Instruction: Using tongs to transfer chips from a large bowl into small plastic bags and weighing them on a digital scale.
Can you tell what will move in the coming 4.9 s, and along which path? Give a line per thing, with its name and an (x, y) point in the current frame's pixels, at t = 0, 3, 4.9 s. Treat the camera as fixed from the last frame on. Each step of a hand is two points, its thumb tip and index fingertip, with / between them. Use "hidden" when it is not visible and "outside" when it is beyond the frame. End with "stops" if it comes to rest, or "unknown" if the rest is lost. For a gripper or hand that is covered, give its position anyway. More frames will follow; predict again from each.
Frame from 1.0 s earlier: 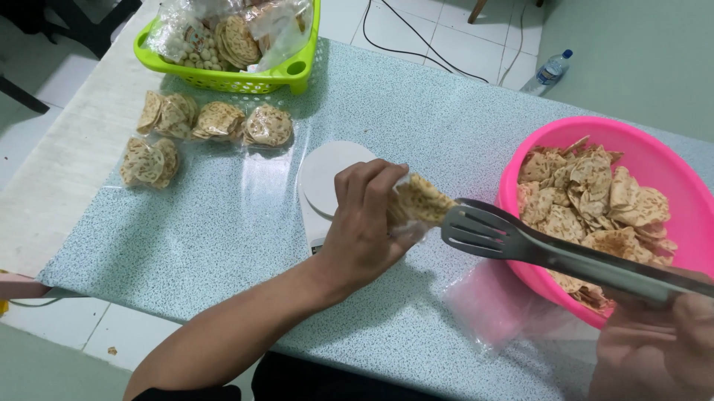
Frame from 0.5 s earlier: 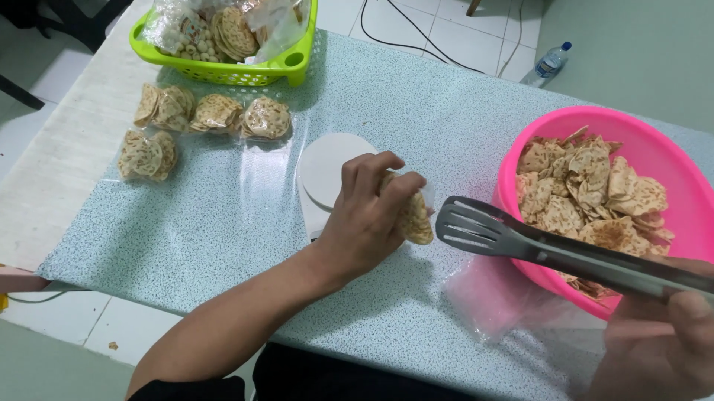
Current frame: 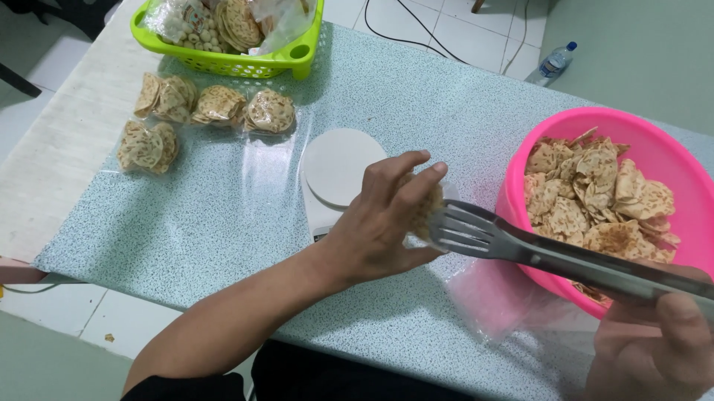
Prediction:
metal tongs: (575, 262) (681, 241) (699, 217)
small clear bag of chips: (418, 212) (369, 170) (389, 167)
left hand: (446, 247)/(438, 170) (366, 197)/(374, 190) (378, 155)/(385, 151)
right hand: (679, 291)/(677, 238) outside outside

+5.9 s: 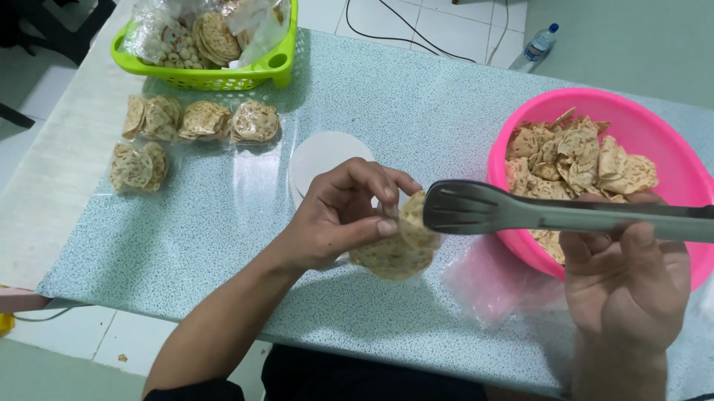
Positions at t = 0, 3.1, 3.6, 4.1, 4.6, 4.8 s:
metal tongs: (575, 216) hidden hidden (695, 162) (703, 192) (706, 193)
small clear bag of chips: (390, 247) (349, 169) stops
left hand: (392, 229)/(385, 202) (333, 136)/(326, 139) (309, 101)/(300, 111) (322, 123)/(318, 124) (323, 146)/(320, 143) (335, 148)/(326, 147)

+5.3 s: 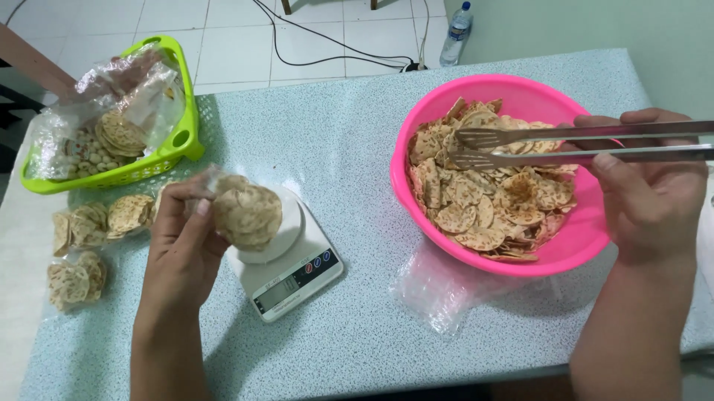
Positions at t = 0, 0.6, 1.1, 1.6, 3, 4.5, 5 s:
metal tongs: (591, 144) (605, 115) (613, 130) (615, 145) (613, 137) (597, 147) (587, 155)
small clear bag of chips: (245, 213) (291, 295) (337, 313) (338, 309) (348, 316) stops
left hand: (206, 207)/(206, 201) (306, 327)/(253, 238) (338, 331)/(335, 280) (334, 331)/(336, 280) (367, 336)/(353, 304) (368, 334)/(351, 300) (367, 332)/(349, 298)
right hand: (599, 157)/(624, 121) (636, 111)/(652, 82) (665, 127)/(707, 88) (671, 134)/(697, 92) (653, 120)/(680, 93) (635, 130)/(667, 98) (629, 137)/(658, 101)

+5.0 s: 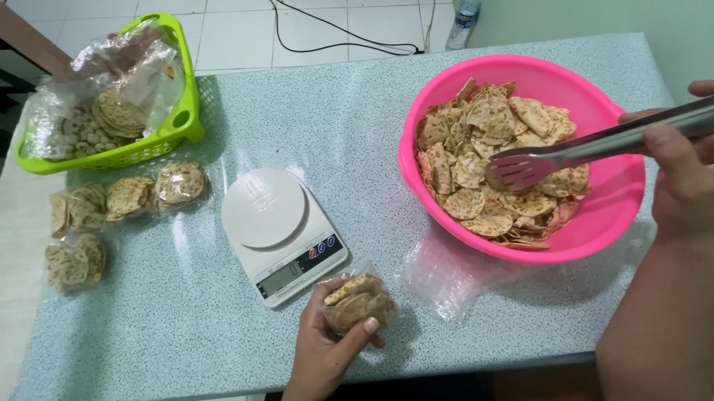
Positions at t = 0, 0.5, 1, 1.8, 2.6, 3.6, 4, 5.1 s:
metal tongs: (608, 143) (585, 149) (495, 281) (488, 293) (501, 292) hidden hidden hidden
small clear bag of chips: (357, 305) (366, 308) (377, 333) (379, 331) (377, 328) (355, 312) (257, 216) (251, 217)
left hand: (376, 322)/(357, 287) (397, 334)/(370, 289) (404, 364)/(385, 312) (404, 367)/(385, 309) (402, 360)/(380, 306) (360, 329)/(355, 296) (259, 185)/(245, 174) (232, 198)/(226, 186)
right hand: (655, 124)/(688, 86) (617, 150)/(581, 154) (565, 254)/(530, 231) (573, 280)/(527, 244) (603, 292)/(558, 242) unknown

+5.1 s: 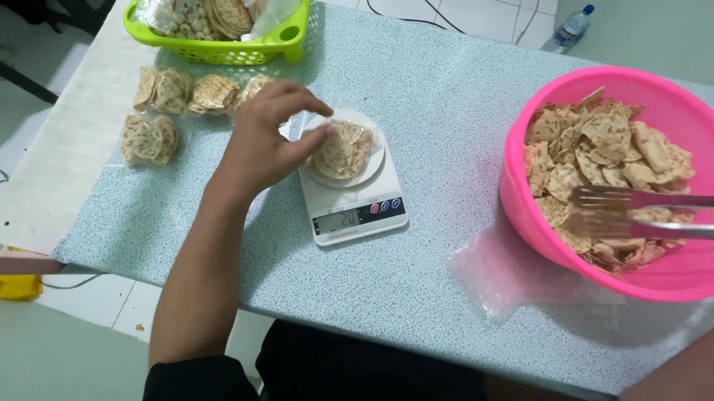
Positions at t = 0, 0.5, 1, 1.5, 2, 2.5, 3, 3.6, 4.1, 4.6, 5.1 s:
small clear bag of chips: (340, 150) (340, 150) (361, 161) (419, 272) (443, 224) (426, 233) (430, 214) (438, 201) (443, 210) (429, 219) (424, 216)
left hand: (331, 125)/(329, 112) (342, 137)/(325, 83) (371, 139)/(375, 137) (432, 264)/(437, 260) (436, 240)/(420, 238) (435, 235)/(428, 230) (421, 205)/(411, 191) (421, 227)/(407, 170) (401, 229)/(407, 223) (399, 197)/(417, 179) (395, 185)/(396, 176)

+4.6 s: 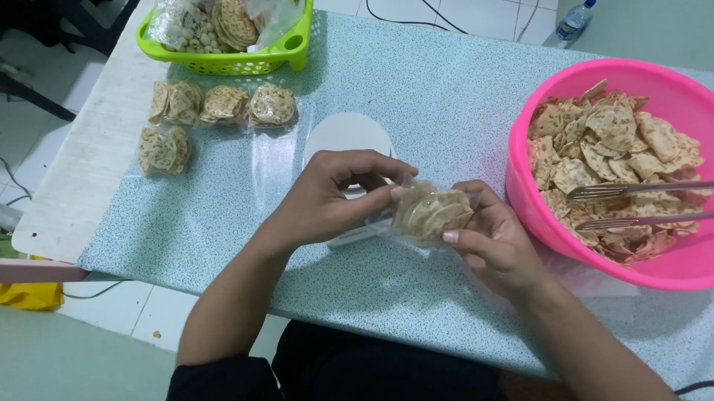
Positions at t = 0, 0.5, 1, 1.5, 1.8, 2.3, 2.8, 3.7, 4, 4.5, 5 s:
small clear bag of chips: (430, 214) (425, 211) (428, 201) (438, 207) (436, 211) (444, 209) (447, 212) (443, 217) (445, 212) (451, 200) (452, 198)
left hand: (398, 192)/(415, 175) (394, 181)/(394, 173) (401, 196)/(408, 180) (403, 196)/(407, 158) (395, 193)/(400, 173) (385, 194)/(390, 178) (391, 187)/(398, 187) (403, 197)/(402, 200) (395, 187)/(372, 186) (416, 213)/(414, 200) (393, 190)/(405, 182)
right hand: (446, 238)/(447, 199) (451, 218)/(444, 191) (440, 234)/(455, 192) (452, 226)/(454, 186) (450, 229)/(446, 190) (462, 217)/(457, 179) (472, 221)/(460, 185) (467, 225)/(458, 193) (469, 220)/(463, 188) (471, 218)/(463, 190) (464, 213)/(460, 185)

